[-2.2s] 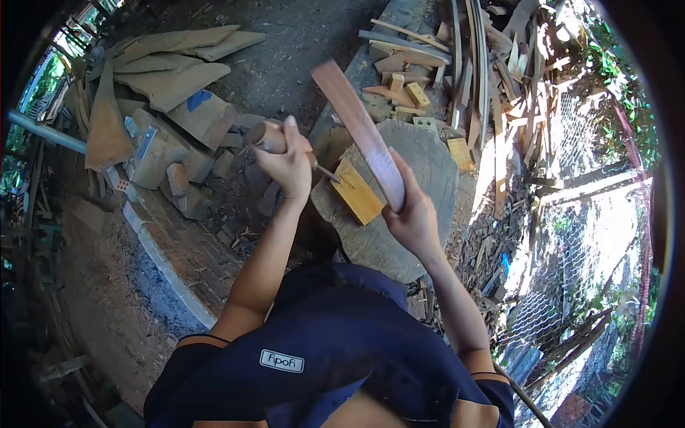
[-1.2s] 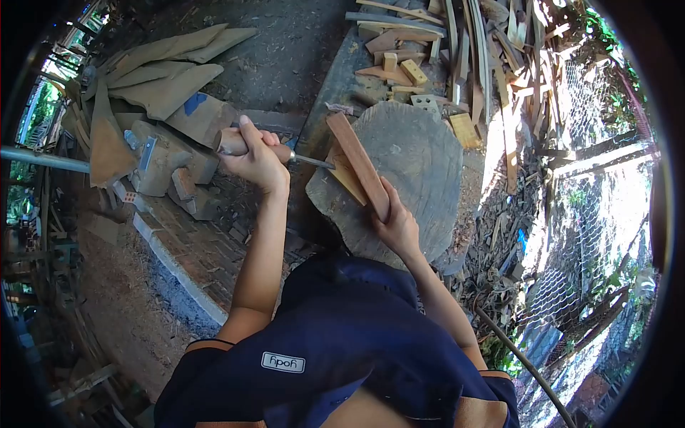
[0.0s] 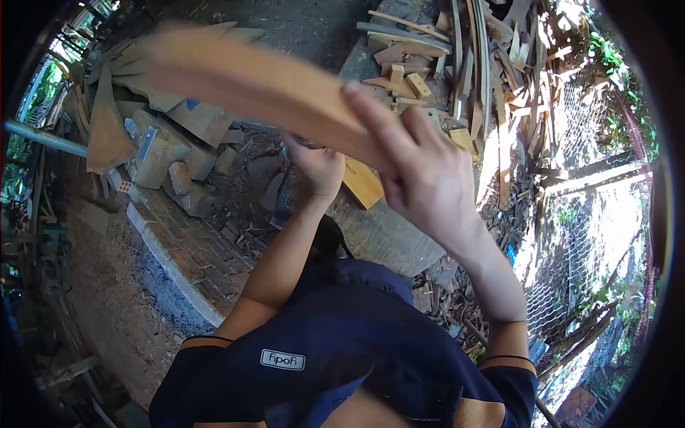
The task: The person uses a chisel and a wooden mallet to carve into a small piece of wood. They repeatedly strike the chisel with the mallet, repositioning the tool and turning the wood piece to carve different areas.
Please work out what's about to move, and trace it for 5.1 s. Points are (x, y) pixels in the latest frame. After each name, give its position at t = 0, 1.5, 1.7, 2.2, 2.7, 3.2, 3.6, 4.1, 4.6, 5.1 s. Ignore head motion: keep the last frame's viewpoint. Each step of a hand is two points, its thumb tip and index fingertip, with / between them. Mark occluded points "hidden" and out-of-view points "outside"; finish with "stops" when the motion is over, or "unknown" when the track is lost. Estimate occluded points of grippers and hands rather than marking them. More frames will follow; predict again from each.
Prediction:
wooden-handled chisel: hidden (289, 165) (285, 162) (300, 147) (302, 146) (307, 133) (310, 130) (309, 138) (300, 194) (288, 152)
long wooden mallet stick: (289, 96) (359, 168) (357, 170) (360, 168) (359, 168) (371, 116) (322, 88) (324, 112) (358, 174) (370, 168)
left hand: (338, 124)/(301, 111) (278, 141)/(273, 151) (255, 133)/(256, 143) (279, 109)/(281, 125) (284, 106)/(286, 124) (325, 110)/(310, 117) (336, 107)/(305, 97) (340, 120)/(306, 105) (312, 177)/(294, 177) (265, 115)/(268, 131)
right hand: (391, 150)/(369, 82) (388, 222)/(386, 181) (389, 219)/(385, 180) (389, 217)/(386, 178) (386, 216)/(385, 180) (397, 190)/(402, 139) (429, 160)/(395, 89) (416, 177)/(382, 115) (387, 228)/(383, 185) (386, 224)/(384, 184)

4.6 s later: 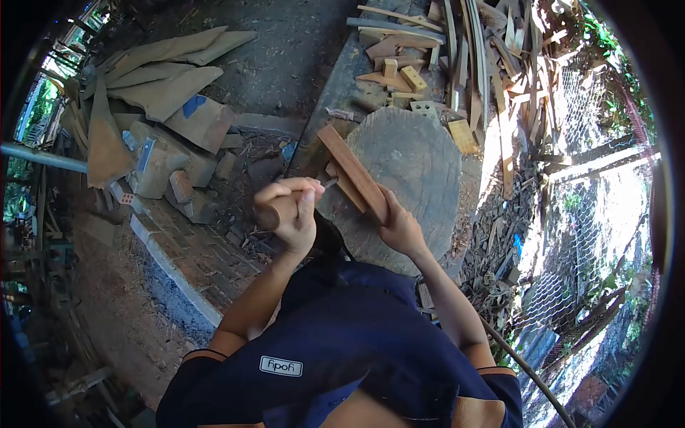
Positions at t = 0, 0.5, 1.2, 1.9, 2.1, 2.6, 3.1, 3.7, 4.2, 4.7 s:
wooden-handled chisel: (291, 203) (278, 160) (285, 149) (292, 138) (291, 139) (297, 134) (307, 128) (294, 194) (292, 146) (329, 114)
long wooden mallet stick: (354, 174) (366, 169) (377, 178) (383, 175) (382, 175) (280, 95) (288, 68) (361, 170) (370, 169) (379, 172)
left hand: (302, 185)/(284, 186) (251, 125)/(256, 140) unknown
right hand: (386, 228)/(380, 185) (385, 225)/(381, 183) (390, 231)/(383, 193) (391, 223)/(385, 193) (388, 223)/(383, 193) (371, 136)/(324, 82) (405, 133)/(351, 54) (376, 228)/(377, 188) (380, 225)/(380, 186) (384, 225)/(384, 192)

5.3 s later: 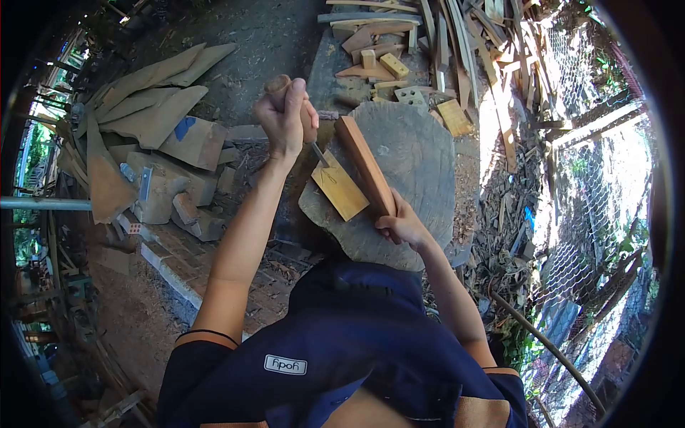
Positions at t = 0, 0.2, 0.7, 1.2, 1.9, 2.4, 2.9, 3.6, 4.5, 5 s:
wooden-handled chisel: (303, 123) (304, 122) (322, 112) (320, 113) (319, 99) (279, 117) (309, 107) (309, 108) (341, 98) (309, 88)
long wooden mallet stick: (368, 169) (369, 169) (415, 40) (323, 78) (377, 69) (385, 154) (390, 152) (390, 150) (344, 58) (381, 82)
left hand: (297, 81)/(305, 99) (297, 80)/(307, 98) (342, 104)/(334, 104) (343, 106)/(332, 105) (337, 90)/(330, 91) (266, 84)/(262, 87) (320, 83)/(309, 80) (321, 82)/(309, 80) (355, 94)/(339, 73) (320, 74)/(307, 67)
right hand: (379, 224)/(377, 192) (379, 224)/(377, 192) (407, 130)/(423, 45) (439, 125)/(375, 68) (410, 163)/(403, 98) (390, 217)/(399, 172) (396, 216)/(406, 171) (397, 213)/(406, 168) (428, 101)/(392, 51) (409, 162)/(410, 106)

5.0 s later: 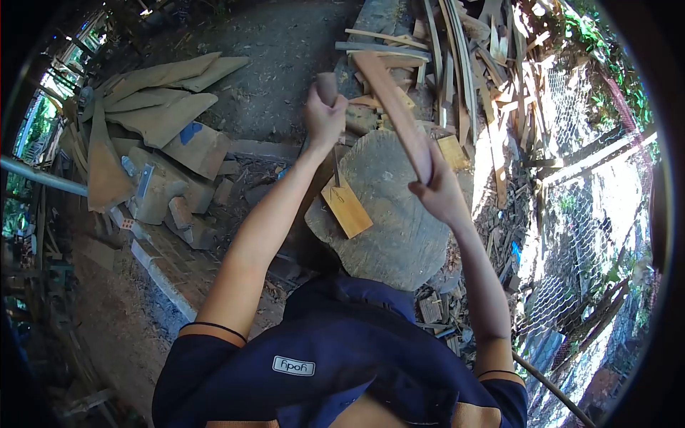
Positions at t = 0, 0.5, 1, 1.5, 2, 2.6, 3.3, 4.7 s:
wooden-handled chisel: (330, 109) (286, 133) (312, 128) (310, 127) (329, 120) (332, 124) (324, 169) (342, 126)
long wooden mallet stick: (398, 112) (390, 161) (391, 171) (384, 170) (330, 80) (340, 89) (393, 151) (400, 134)
left hand: (342, 98)/(331, 89) (280, 102)/(270, 103) (318, 103)/(306, 99) (320, 101)/(309, 98) (344, 112)/(331, 103) (348, 117)/(333, 106) (342, 159)/(335, 156) (357, 113)/(349, 113)
right hand: (415, 186)/(420, 136) (394, 221)/(405, 181) (396, 227)/(409, 187) (392, 226)/(405, 184) (403, 119)/(386, 61) (420, 140)/(382, 90) (432, 207)/(422, 161) (428, 197)/(429, 147)

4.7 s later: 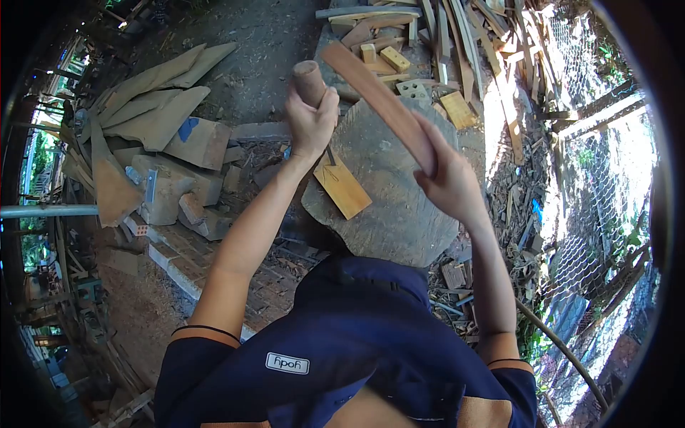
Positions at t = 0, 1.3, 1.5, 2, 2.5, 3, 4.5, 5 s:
wooden-handled chisel: (316, 104) (314, 104) (310, 99) (268, 140) (313, 110) (313, 107) (323, 105) (272, 129)
long wooden mallet stick: (383, 103) (309, 75) (345, 58) (377, 135) (395, 128) (390, 131) (360, 41) (385, 82)
left hand: (331, 87)/(321, 88) (326, 89)/(312, 75) (321, 91)/(307, 80) (250, 115)/(247, 120) (328, 95)/(318, 92) (328, 92)/(318, 89) (339, 96)/(322, 83) (260, 104)/(254, 110)
right hand: (425, 170)/(418, 113) (420, 111)/(351, 59) (405, 139)/(381, 70) (420, 203)/(412, 146) (427, 202)/(429, 145) (422, 202)/(422, 146) (430, 130)/(393, 55) (427, 175)/(420, 106)

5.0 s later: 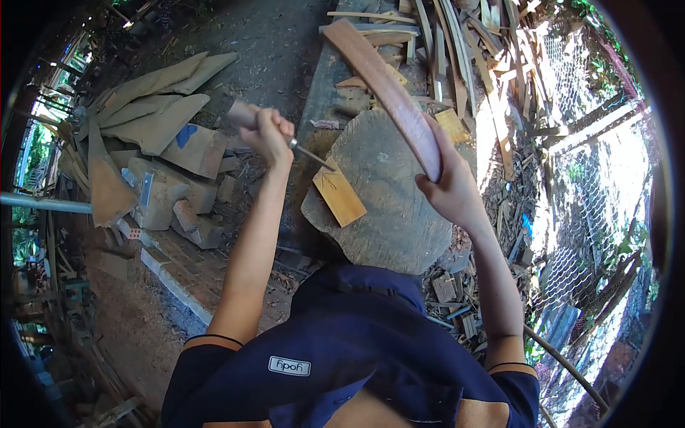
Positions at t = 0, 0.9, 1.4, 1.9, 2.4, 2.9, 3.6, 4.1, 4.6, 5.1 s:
wooden-handled chisel: (278, 135) (331, 116) (344, 118) (348, 122) (274, 171) (299, 154) (316, 242) (338, 205) (321, 207) (332, 218)
long wooden mallet stick: (390, 94) (385, 88) (361, 23) (358, 80) (373, 149) (386, 171) (410, 189) (410, 190) (409, 187) (413, 183)
left hand: (269, 110)/(262, 115) (347, 113)/(340, 100) (360, 115)/(347, 100) (365, 115)/(352, 101) (250, 155)/(250, 162) (288, 120)/(282, 128) (286, 206)/(295, 212) (369, 200)/(314, 185) (345, 196)/(314, 184) (361, 198)/(322, 180)
right hand: (425, 181)/(420, 117) (421, 169)/(423, 105) (430, 114)/(394, 35) (447, 143)/(405, 83) (416, 213)/(405, 160) (396, 239)/(407, 191) (433, 236)/(431, 197) (433, 233)/(432, 195) (433, 232)/(432, 194) (435, 227)/(430, 191)

